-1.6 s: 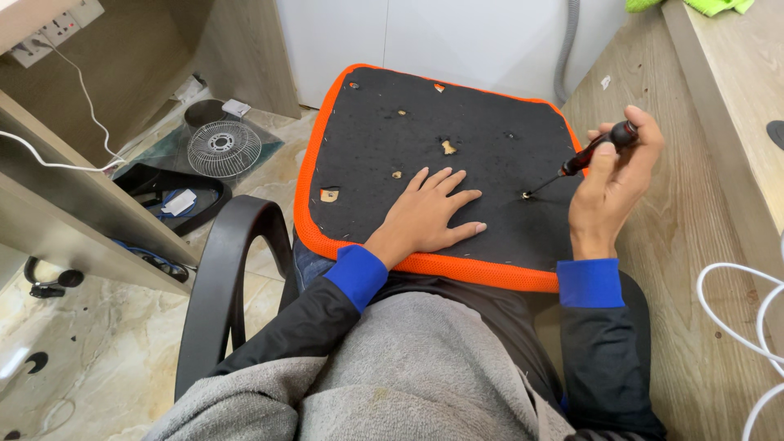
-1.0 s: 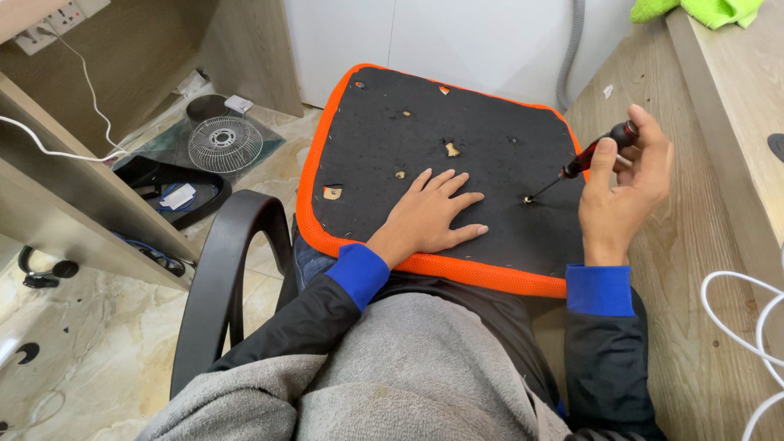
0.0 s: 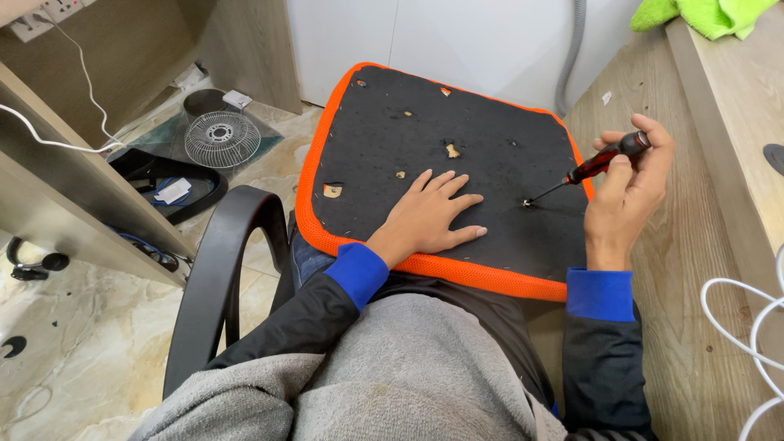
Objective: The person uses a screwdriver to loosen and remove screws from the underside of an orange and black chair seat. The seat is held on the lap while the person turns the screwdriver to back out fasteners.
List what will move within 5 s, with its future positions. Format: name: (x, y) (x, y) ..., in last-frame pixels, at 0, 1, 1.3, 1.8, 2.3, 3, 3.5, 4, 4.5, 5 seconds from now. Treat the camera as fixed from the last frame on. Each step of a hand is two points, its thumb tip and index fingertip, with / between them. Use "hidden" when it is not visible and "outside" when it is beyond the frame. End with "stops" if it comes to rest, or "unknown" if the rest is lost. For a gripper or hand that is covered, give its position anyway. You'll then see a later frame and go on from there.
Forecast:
right hand: (616, 153)/(637, 114) (604, 154)/(628, 123) (612, 152)/(629, 113) (595, 156)/(624, 122) (599, 151)/(624, 124) (600, 156)/(634, 115) (602, 150)/(637, 116) (614, 155)/(645, 123) (602, 146)/(629, 116) (607, 148)/(643, 116)

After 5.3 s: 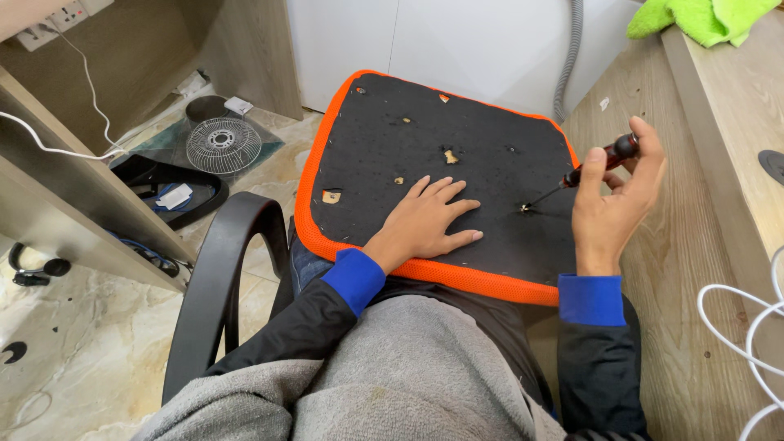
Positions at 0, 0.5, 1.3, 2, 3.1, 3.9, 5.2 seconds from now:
right hand: (599, 156)/(635, 125) (595, 161)/(625, 127) (600, 156)/(624, 124) (612, 159)/(635, 126) (596, 163)/(620, 132) (624, 165)/(648, 127) (599, 160)/(626, 121)

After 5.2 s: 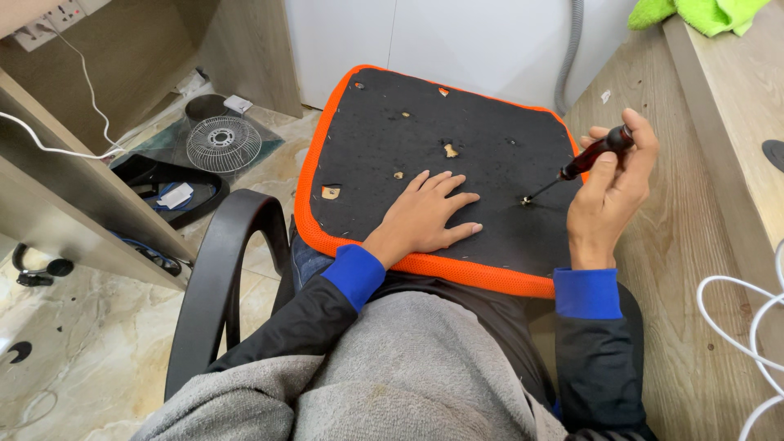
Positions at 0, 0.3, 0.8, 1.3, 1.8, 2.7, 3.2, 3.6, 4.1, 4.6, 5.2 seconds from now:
left hand: (476, 229)/(473, 197) (476, 229)/(473, 197) (476, 230)/(474, 197) (476, 230)/(473, 198) (476, 230)/(473, 199) (477, 229)/(474, 197) (477, 228)/(474, 197) (477, 228)/(474, 197) (477, 229)/(474, 197) (476, 229)/(473, 197) (480, 227)/(469, 175)
right hand: (600, 150)/(627, 110) (602, 148)/(637, 110) (616, 152)/(642, 110) (606, 157)/(628, 115) (594, 148)/(622, 113) (605, 149)/(630, 115) (595, 144)/(619, 117) (597, 143)/(627, 112) (607, 148)/(632, 111) (609, 153)/(633, 112) (602, 146)/(638, 114)

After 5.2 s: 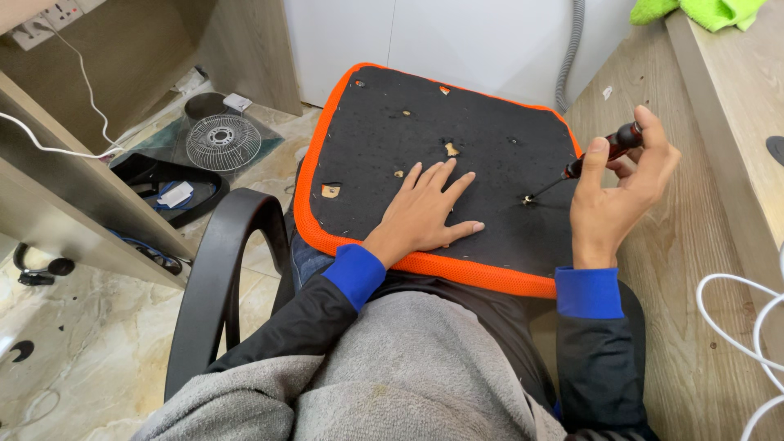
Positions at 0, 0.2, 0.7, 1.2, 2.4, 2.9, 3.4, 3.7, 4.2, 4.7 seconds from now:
left hand: (480, 227)/(469, 175) (483, 229)/(461, 167) (487, 229)/(461, 154) (429, 179)/(420, 144) (438, 187)/(419, 155) stops
right hand: (603, 146)/(639, 113) (611, 146)/(638, 111) (610, 149)/(636, 112) (612, 149)/(638, 106) (608, 150)/(637, 114) (615, 158)/(641, 115) (616, 155)/(637, 117) (614, 149)/(654, 111) (608, 148)/(636, 115) (611, 156)/(626, 116)

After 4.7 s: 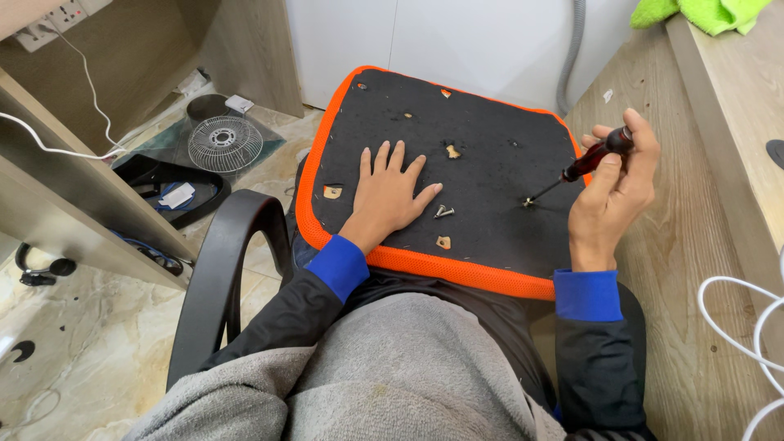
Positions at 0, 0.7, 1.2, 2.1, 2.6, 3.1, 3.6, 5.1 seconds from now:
right hand: (612, 155)/(627, 116) (605, 151)/(629, 122) (609, 147)/(637, 112) (599, 149)/(627, 117) (604, 143)/(637, 112) (589, 144)/(617, 115) (598, 147)/(630, 116) (611, 155)/(637, 120)

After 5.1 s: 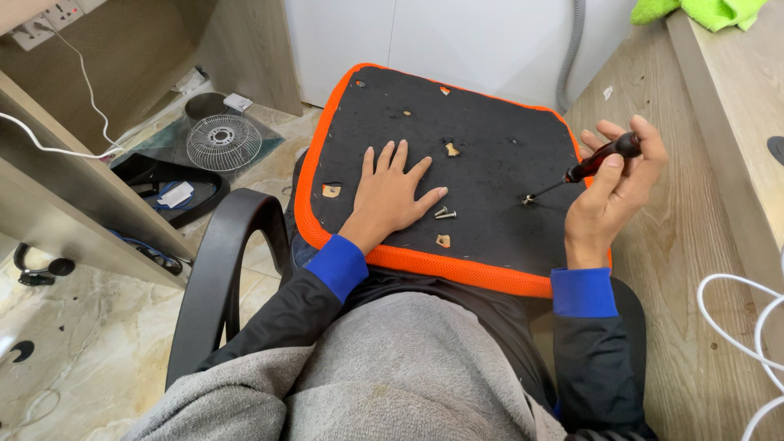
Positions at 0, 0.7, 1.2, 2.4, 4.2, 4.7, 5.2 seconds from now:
right hand: (611, 155)/(637, 120) (596, 149)/(627, 123) (601, 148)/(630, 116) (612, 154)/(639, 117) (605, 173)/(576, 160) (597, 173)/(573, 167) (602, 169)/(559, 168)

